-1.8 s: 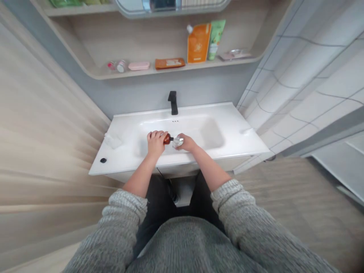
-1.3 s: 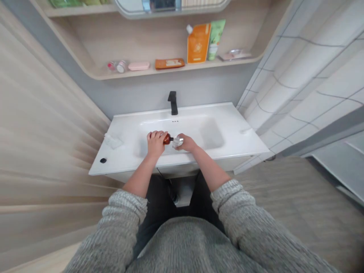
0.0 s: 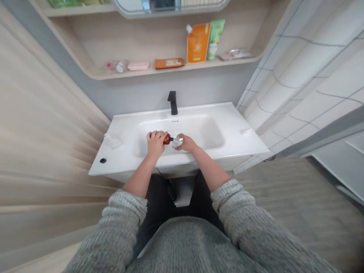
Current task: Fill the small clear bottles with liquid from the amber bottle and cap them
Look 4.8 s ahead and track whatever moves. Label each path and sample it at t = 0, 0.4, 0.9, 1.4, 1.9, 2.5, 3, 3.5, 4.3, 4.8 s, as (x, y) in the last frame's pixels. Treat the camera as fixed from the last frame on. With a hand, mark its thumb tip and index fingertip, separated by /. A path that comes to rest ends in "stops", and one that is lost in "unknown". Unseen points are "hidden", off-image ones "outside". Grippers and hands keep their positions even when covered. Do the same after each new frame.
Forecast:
amber bottle: (163, 139) (163, 139) (163, 139) (163, 138) (158, 135) (134, 141) (112, 147) stops
small clear bottle: (177, 142) (177, 142) (177, 142) (177, 141) (177, 139) (178, 138) (178, 138) (179, 137) (209, 139) (237, 137)
left hand: (163, 142)/(168, 133) (163, 141)/(168, 133) (163, 141)/(168, 133) (163, 142)/(166, 132) (164, 139)/(154, 130) unknown
right hand: (176, 149)/(177, 139) (176, 149)/(177, 139) (176, 149)/(177, 139) (175, 148)/(177, 138) (174, 147)/(178, 135) (174, 145)/(178, 134) (174, 145)/(179, 134) (175, 143)/(180, 133) (204, 143)/(211, 133) (231, 139)/(242, 134)

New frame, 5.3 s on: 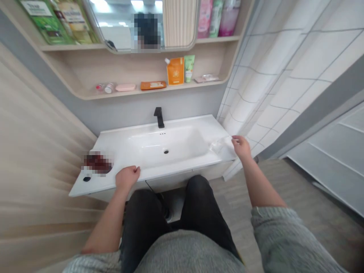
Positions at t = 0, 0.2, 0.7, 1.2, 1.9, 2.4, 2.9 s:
white bottle cap: (231, 137) (231, 137) (231, 135) (230, 128) (224, 134) (221, 139) (221, 141)
right hand: (233, 141)/(231, 136) (230, 143)/(224, 136) (229, 136)/(228, 132) (228, 129)/(228, 128) (221, 135)/(224, 134) (218, 139)/(220, 138) (218, 141)/(221, 140)

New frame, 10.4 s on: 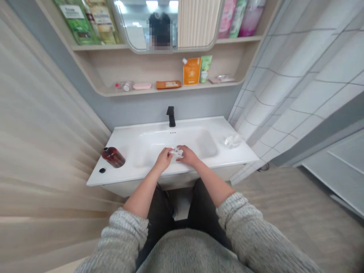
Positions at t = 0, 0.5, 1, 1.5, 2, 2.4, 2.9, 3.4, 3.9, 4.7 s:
left hand: (171, 155)/(173, 151) (171, 154)/(169, 147) (173, 153)/(172, 153) (173, 156)/(172, 151) (173, 154)/(171, 154) (172, 153)/(171, 155) (171, 154)/(170, 153) (169, 150)/(167, 152) stops

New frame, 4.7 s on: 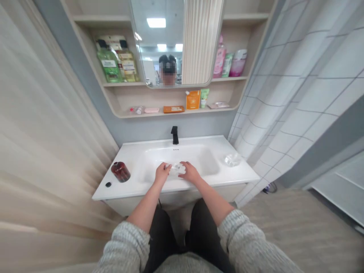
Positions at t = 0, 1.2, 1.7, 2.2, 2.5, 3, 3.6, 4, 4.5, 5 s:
amber bottle: (121, 172) (121, 172) (121, 172) (121, 171) (134, 167) (164, 165) stops
white bottle cap: (169, 167) (104, 162) hidden hidden hidden hidden hidden hidden hidden hidden
left hand: (171, 165)/(169, 169) (109, 161)/(100, 165) (117, 169)/(110, 172) (128, 171)/(114, 164) (141, 168)/(130, 162) (168, 170)/(163, 160) (166, 171)/(167, 161) (166, 171)/(169, 162) stops

